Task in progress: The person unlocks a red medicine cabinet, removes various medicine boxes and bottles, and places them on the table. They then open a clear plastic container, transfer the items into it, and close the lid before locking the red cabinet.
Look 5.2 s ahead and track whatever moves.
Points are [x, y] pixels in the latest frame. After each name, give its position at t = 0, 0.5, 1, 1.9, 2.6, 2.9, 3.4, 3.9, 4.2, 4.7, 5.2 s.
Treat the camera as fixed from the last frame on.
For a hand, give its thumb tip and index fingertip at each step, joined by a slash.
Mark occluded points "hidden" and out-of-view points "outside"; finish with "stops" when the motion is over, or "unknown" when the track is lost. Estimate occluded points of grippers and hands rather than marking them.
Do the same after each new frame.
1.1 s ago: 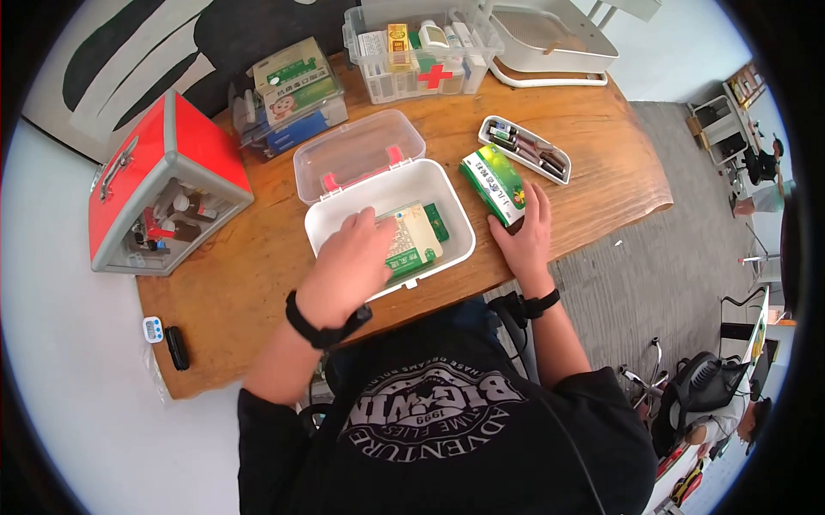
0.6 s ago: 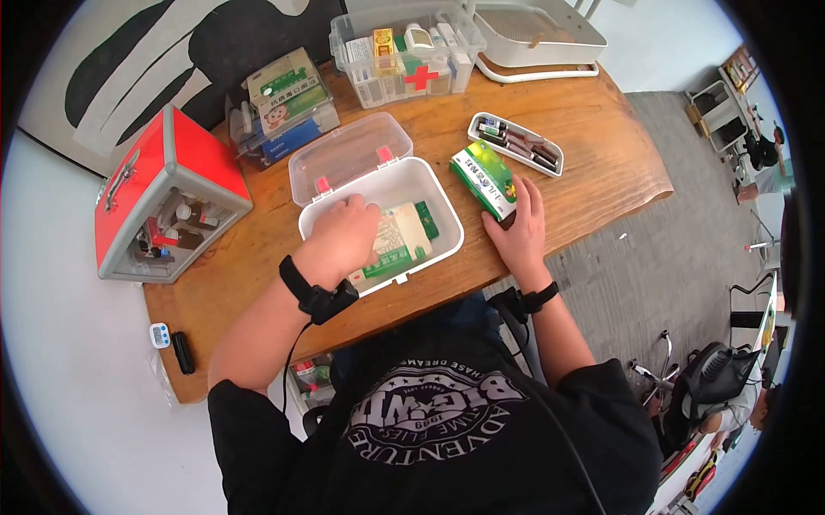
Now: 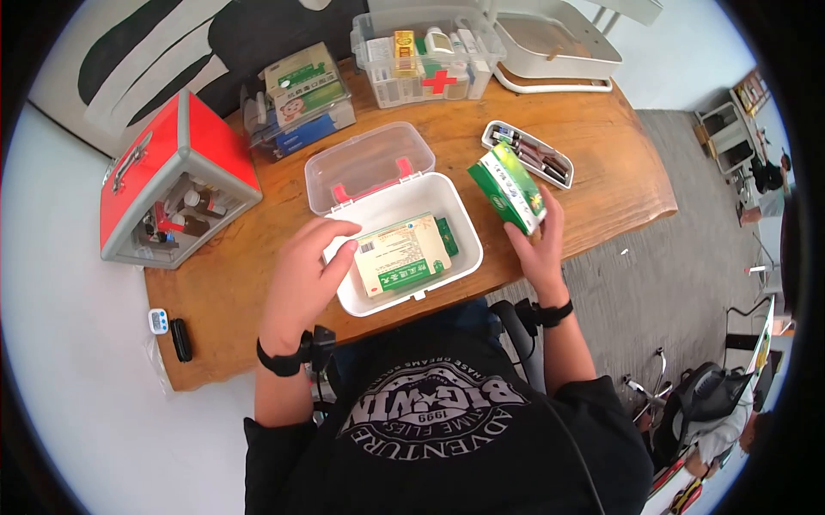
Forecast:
green and white medicine box: [508, 188] [386, 236] [390, 252] [406, 266] stops
white tray of small vials: [528, 153] [528, 153] [528, 153] [521, 154] [503, 183] [506, 184] [506, 184] [504, 183] [504, 166] [373, 233] [386, 230]
left hand: [352, 249]/[353, 231] [355, 268]/[338, 230] [353, 269]/[338, 245] [405, 311]/[394, 267] [405, 307]/[405, 270] [404, 307]/[404, 270] [404, 307]/[404, 269] [403, 306]/[404, 269] [402, 304]/[400, 271] [403, 317]/[396, 296] [347, 275]/[320, 237]
right hand: [510, 226]/[541, 189] [413, 247]/[404, 210] [414, 268]/[405, 238] [528, 176]/[541, 141] [513, 207]/[521, 163] [519, 212]/[528, 173] [519, 211]/[528, 172] [514, 207]/[518, 162] [520, 193]/[529, 142] [405, 251]/[371, 196] [417, 253]/[382, 203]

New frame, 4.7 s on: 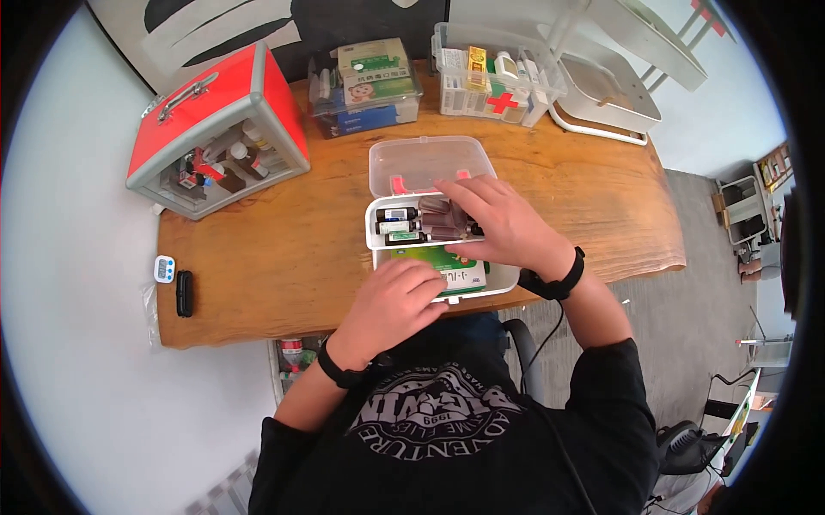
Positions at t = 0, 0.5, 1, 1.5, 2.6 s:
white tray of small vials: [432, 221] [441, 222] [441, 220] [447, 218] [447, 229]
left hand: [440, 308]/[441, 286] [393, 258]/[377, 215] [387, 257]/[376, 214] [370, 213]/[359, 193] [398, 288]/[380, 240]
right hand: [457, 245]/[443, 185] [467, 249]/[448, 195] [456, 245]/[450, 188] [530, 182]/[518, 173] [540, 261]/[519, 227]

